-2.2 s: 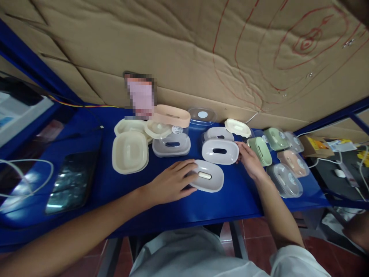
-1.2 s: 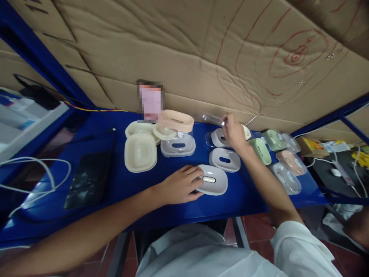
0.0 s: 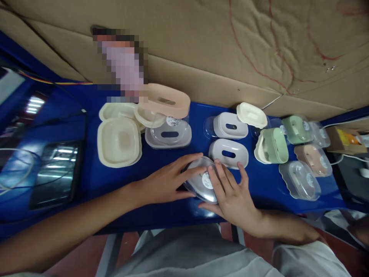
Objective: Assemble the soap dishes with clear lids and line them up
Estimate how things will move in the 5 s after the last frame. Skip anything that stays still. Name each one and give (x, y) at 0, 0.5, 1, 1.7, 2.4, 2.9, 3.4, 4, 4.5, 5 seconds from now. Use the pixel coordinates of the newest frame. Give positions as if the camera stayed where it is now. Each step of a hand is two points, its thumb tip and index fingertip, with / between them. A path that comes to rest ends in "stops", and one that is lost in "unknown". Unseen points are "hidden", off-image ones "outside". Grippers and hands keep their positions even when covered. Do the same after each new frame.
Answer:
lavender soap dish with cream base: (203, 181) (204, 179) (204, 180) (197, 178) (197, 179) (202, 183) (205, 190) (299, 133) (282, 133) (282, 133)
clear lid with sticker: (204, 178) (206, 177) (206, 178) (199, 174) (200, 175) (204, 179) (207, 184) (302, 130) (284, 130) (285, 130)
lavender slotted soap tray: (229, 154) (229, 154) (229, 154) (229, 154) (229, 154) (229, 154) (229, 154) (229, 154) (220, 159) (202, 170)
green slotted soap tray: (276, 145) (276, 145) (276, 145) (276, 145) (276, 145) (272, 143) (270, 163) (270, 163) (270, 163) (250, 158)
cream soap dish base: (259, 149) (259, 149) (259, 149) (259, 149) (259, 149) (259, 149) (259, 149) (259, 149) (259, 149) (250, 172)
left hand: (193, 194)/(208, 167) (194, 192)/(202, 160) (193, 190)/(209, 167) (193, 194)/(206, 161) (192, 194)/(204, 163) (190, 195)/(203, 164) (196, 200)/(202, 162) (195, 187)/(207, 168) (194, 188)/(211, 176) (195, 185)/(198, 177)
right hand: (199, 203)/(207, 167) (201, 201)/(213, 164) (200, 200)/(212, 169) (202, 194)/(194, 176) (203, 199)/(196, 178) (279, 127)/(279, 130) (222, 201)/(221, 163) (287, 137)/(305, 123) (276, 140)/(279, 129) (245, 158)/(239, 150)

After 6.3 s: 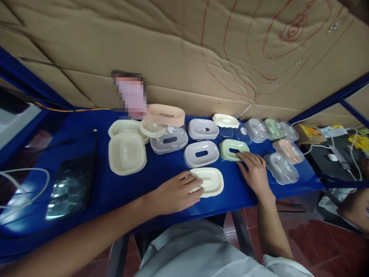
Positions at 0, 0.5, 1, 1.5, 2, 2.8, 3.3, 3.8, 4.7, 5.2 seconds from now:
green slotted soap tray: (234, 150) (208, 179) (206, 179) (205, 180) (207, 180) (206, 180) (222, 178) (254, 140) (250, 141) (250, 141)
cream soap dish base: (206, 182) (205, 195) hidden hidden hidden hidden hidden hidden hidden hidden
cream soap dish base: (226, 121) (226, 121) (226, 121) (226, 121) (226, 121) (226, 121) (226, 121) (226, 121) (206, 172) (203, 174)
clear lid with sticker: (242, 133) (242, 133) (242, 133) (242, 133) (242, 148) (207, 177) (223, 175) (255, 137) (251, 139) (251, 139)
left hand: (200, 198)/(202, 192) (198, 196)/(202, 187) (199, 194)/(196, 190) (197, 200)/(194, 193) (198, 196)/(197, 191) (197, 193)/(206, 178) (197, 190)/(205, 180) (195, 185)/(202, 180) (196, 188)/(201, 186) (192, 187)/(199, 186)
right hand: (238, 164)/(236, 154) (220, 196)/(210, 190) (215, 196)/(207, 188) (221, 192)/(214, 181) (239, 160)/(248, 152) (215, 198)/(208, 183) (227, 192)/(223, 177) (234, 143)/(232, 133) (211, 190)/(206, 187) (217, 165)/(210, 161)

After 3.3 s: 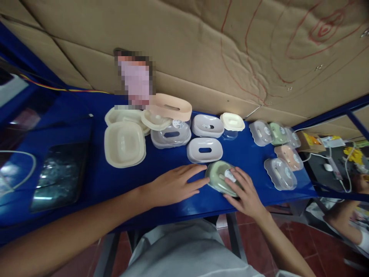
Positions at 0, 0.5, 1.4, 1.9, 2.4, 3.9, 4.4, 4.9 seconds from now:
lavender slotted soap tray: (205, 150) (205, 150) (205, 150) (209, 150) (205, 167) (200, 162) stops
green slotted soap tray: (224, 179) (258, 143) stops
cream soap dish base: (232, 122) (232, 122) (211, 175) (207, 175) hidden hidden hidden hidden
clear lid with sticker: (225, 177) (260, 141) stops
clear lid with sticker: (230, 134) (230, 134) (230, 134) (230, 134) (230, 134) (201, 159) stops
left hand: (197, 189)/(207, 180) (195, 184)/(203, 180) (196, 188)/(203, 186) (192, 186)/(200, 185) (194, 183)/(199, 181) (195, 177)/(197, 165) (193, 175)/(194, 166) (194, 174)/(194, 166)
right hand: (226, 193)/(225, 178) (238, 144)/(236, 133) (213, 192)/(208, 189) (220, 165)/(213, 161) (215, 185)/(210, 183) (207, 183)/(201, 163) (207, 179)/(201, 166) (206, 177)/(198, 166)

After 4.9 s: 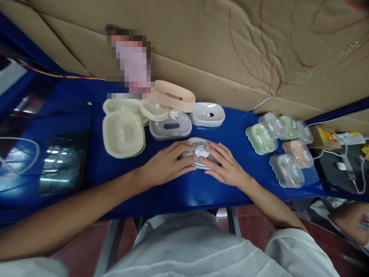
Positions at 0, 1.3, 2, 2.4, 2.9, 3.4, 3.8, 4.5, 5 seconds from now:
lavender slotted soap tray: (199, 154) (209, 153) (243, 129) stops
lavender slotted soap tray: (208, 115) (208, 115) (215, 125) (223, 128) (223, 132) (218, 134) (222, 137) (225, 143) (219, 145)
lavender slotted soap tray: (171, 126) (171, 126) (171, 126) (175, 129) (185, 142) (196, 145) (175, 134) stops
cream soap dish base: (124, 134) (124, 134) (124, 134) (124, 134) (124, 134) (124, 134) (126, 148) (218, 181) (209, 157)
clear lid with sticker: (200, 152) (209, 150) (244, 126) stops
left hand: (194, 167)/(194, 159) (194, 165)/(196, 156) (188, 155)/(194, 148) (177, 146)/(189, 137) (187, 155)/(189, 149) (186, 150)/(186, 145) (144, 168)/(140, 159) (207, 195)/(209, 193) (197, 164)/(202, 160)
right hand: (207, 171)/(199, 160) (216, 167)/(211, 156) (215, 145)/(214, 128) (221, 143)/(222, 133) (222, 146)/(223, 138) (218, 149)/(217, 139) (220, 149)/(221, 141) (228, 153)/(228, 149) (220, 159)/(219, 152)

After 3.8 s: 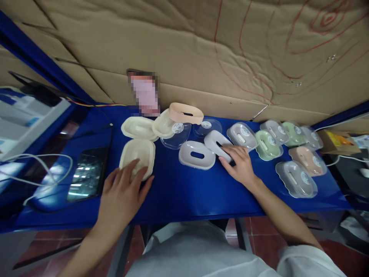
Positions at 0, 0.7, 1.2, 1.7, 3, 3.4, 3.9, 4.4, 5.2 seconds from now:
lavender slotted soap tray: (220, 146) (221, 151) (217, 153) (211, 160) (205, 167) (203, 166) (203, 167) (201, 164) (204, 164)
green slotted soap tray: (269, 145) (269, 145) (269, 145) (269, 145) (269, 145) (269, 145) (269, 145) (269, 145) (265, 138)
cream soap dish base: (137, 159) (221, 190) (211, 166) (210, 173) hidden hidden hidden hidden hidden
clear lid with sticker: (270, 143) (270, 143) (270, 143) (270, 143) (270, 143) (270, 143) (270, 143) (270, 143) (266, 135)
clear lid with sticker: (208, 129) (208, 129) (208, 129) (208, 129) (212, 141) (210, 143) (204, 163) stops
left hand: (152, 177)/(148, 169) (210, 204)/(213, 201) (199, 172)/(203, 169) (197, 172)/(205, 169) (198, 180)/(195, 177) (194, 179)/(193, 175) (193, 177)/(199, 168) (193, 177)/(195, 171) (193, 176)/(194, 171)
right hand: (221, 158)/(221, 150) (227, 160)/(227, 157) (220, 167)/(219, 160) (216, 177)/(210, 171) (217, 152)/(215, 143) (219, 156)/(214, 141) (218, 178)/(209, 158) (216, 180)/(205, 164) (240, 149)/(250, 130)

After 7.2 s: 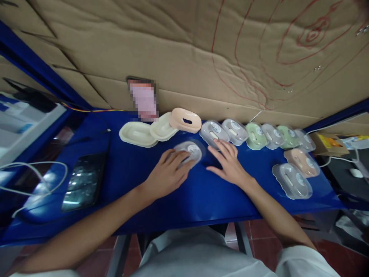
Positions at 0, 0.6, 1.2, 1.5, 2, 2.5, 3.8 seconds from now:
lavender slotted soap tray: (184, 156) (192, 163) (192, 163) (192, 163) (188, 165) (200, 172) (196, 160)
cream soap dish base: (164, 127) (163, 126) (181, 132) (189, 144) (183, 142) (180, 146) (195, 172)
clear lid with sticker: (191, 151) (206, 154) (201, 150) (214, 153) (205, 158) (220, 162) (220, 162)
left hand: (187, 168)/(196, 162) (173, 151)/(177, 136) (172, 150)/(176, 141) (178, 160)/(185, 151) (172, 153)/(177, 148) (172, 159)/(174, 158) (187, 174)/(188, 169)
right hand: (207, 166)/(207, 145) (209, 169)/(208, 151) (204, 164)/(205, 147) (212, 160)/(212, 149) (200, 181)/(194, 172) (203, 188)/(196, 182) (208, 173)/(193, 167)

